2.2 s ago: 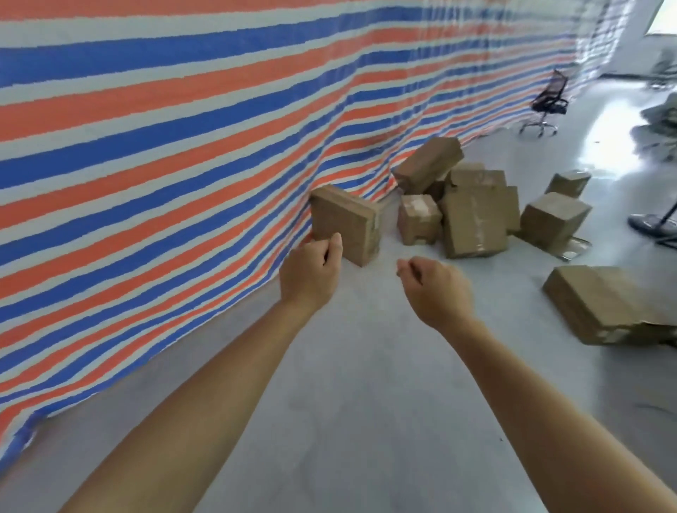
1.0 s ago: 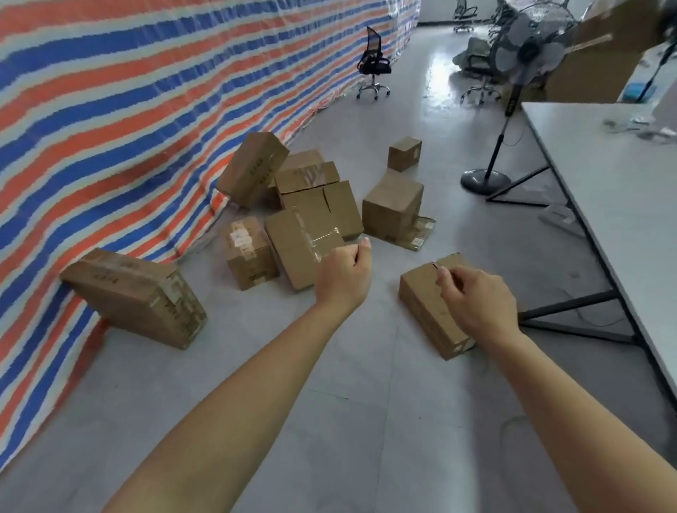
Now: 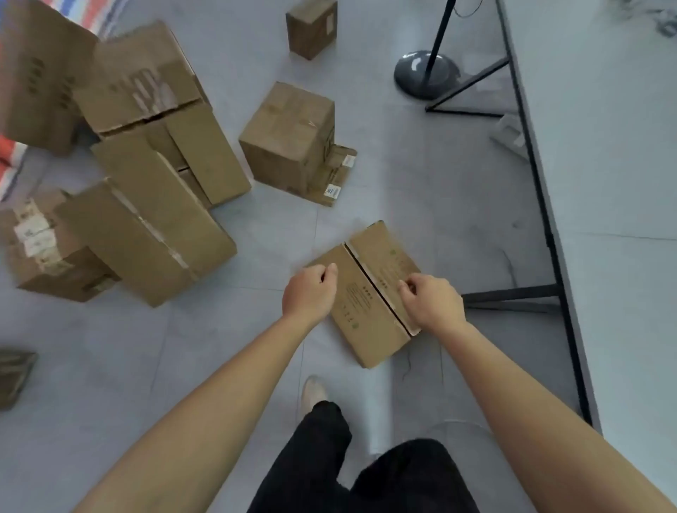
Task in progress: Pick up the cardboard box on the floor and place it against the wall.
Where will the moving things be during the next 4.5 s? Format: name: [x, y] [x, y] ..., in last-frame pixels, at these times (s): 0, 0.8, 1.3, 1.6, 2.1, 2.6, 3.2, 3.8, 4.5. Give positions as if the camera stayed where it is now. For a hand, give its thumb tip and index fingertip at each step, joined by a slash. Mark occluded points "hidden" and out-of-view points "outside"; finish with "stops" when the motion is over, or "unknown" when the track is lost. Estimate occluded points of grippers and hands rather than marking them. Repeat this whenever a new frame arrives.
cardboard box with loose flaps and white shipping label: [365, 293] [365, 293] [364, 295] [357, 281] [317, 291] outside hidden hidden hidden
left hand: [328, 261]/[321, 289] [368, 333]/[349, 338] [363, 328]/[338, 344] [340, 311]/[322, 321] [236, 273]/[235, 275] unknown
right hand: [404, 279]/[409, 297] [406, 329]/[418, 320] [406, 309]/[437, 288] [390, 298]/[416, 283] [342, 242]/[369, 238] outside unknown

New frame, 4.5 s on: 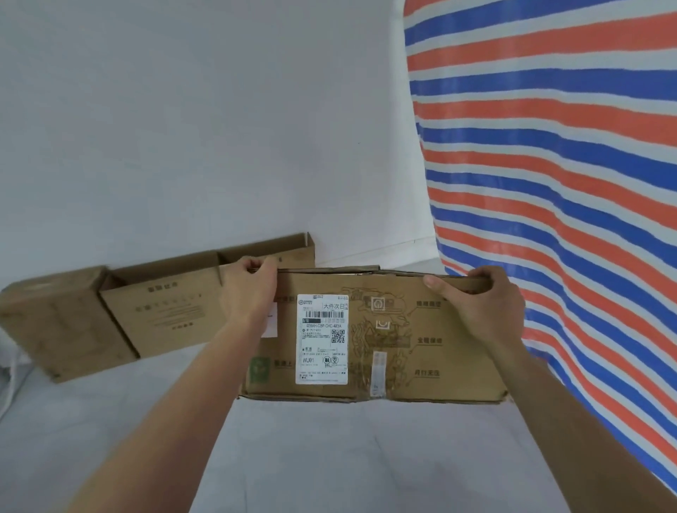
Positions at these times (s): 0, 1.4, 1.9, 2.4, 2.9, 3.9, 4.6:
cardboard box with loose flaps and white shipping label: [376, 335] [364, 196] [356, 220] [347, 242] [342, 240] [342, 234] [342, 234]
left hand: [269, 258]/[274, 265] [329, 191]/[329, 195] [337, 213]/[332, 222] [329, 246]/[322, 243] [325, 245]/[317, 244] [336, 146]/[333, 152] [386, 110]/[377, 120]
right hand: [434, 272]/[466, 269] [372, 175]/[386, 181] [362, 208]/[371, 210] [349, 246]/[359, 237] [352, 247]/[348, 240] [358, 144]/[356, 151] [401, 113]/[400, 127]

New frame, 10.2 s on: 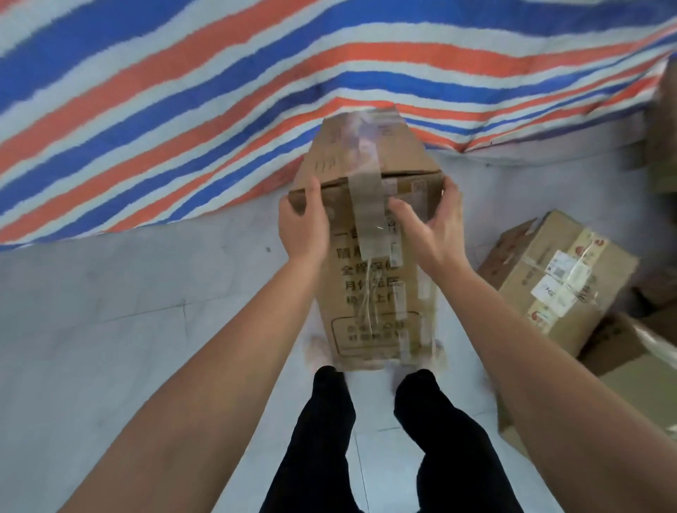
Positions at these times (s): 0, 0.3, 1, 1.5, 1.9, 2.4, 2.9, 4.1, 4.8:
long taped cardboard box with large Chinese print: [370, 243] [360, 310] outside outside outside outside outside outside outside
left hand: [312, 180]/[302, 189] [192, 202]/[211, 222] unknown
right hand: [394, 201]/[436, 176] [304, 224]/[385, 142] unknown

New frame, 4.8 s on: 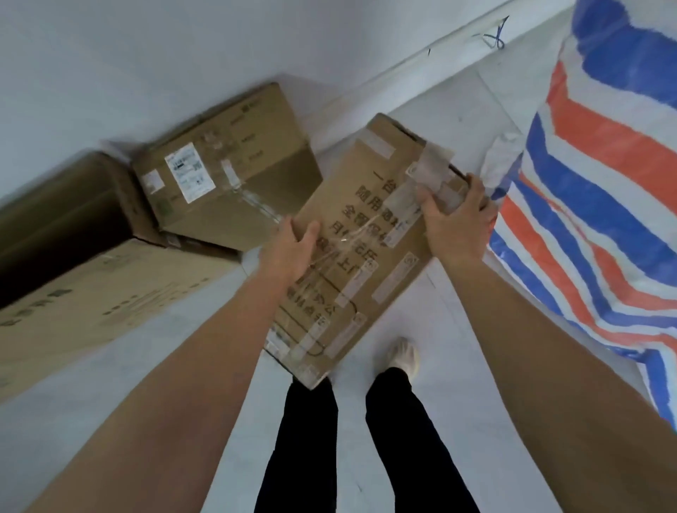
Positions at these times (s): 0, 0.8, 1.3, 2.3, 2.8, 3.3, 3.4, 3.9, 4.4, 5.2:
long taped cardboard box with large Chinese print: [360, 249] [332, 192] [343, 198] [385, 30] [372, 30] [374, 27] [374, 43] [343, 47] [352, 34] hidden
left hand: [319, 218]/[302, 223] [232, 200]/[234, 220] [240, 209]/[247, 231] [312, 79]/[291, 66] [296, 73]/[293, 82] [299, 82]/[298, 92] [299, 89]/[296, 96] [265, 84]/[266, 106] [257, 51]/[250, 66] unknown
right hand: [424, 185]/[474, 171] [356, 175]/[451, 150] [390, 154]/[444, 150] [418, 14]/[486, 5] [338, 56]/[406, 17] [400, 13]/outside [418, 6]/outside [386, 22]/outside outside unknown

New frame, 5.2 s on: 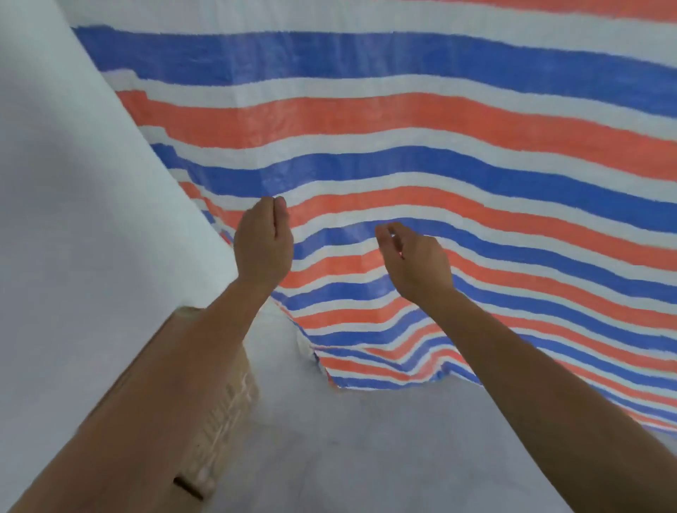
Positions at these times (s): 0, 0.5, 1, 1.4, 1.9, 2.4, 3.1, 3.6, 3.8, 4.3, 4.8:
left hand: [278, 203]/[283, 222] outside unknown
right hand: [382, 226]/[382, 234] outside unknown

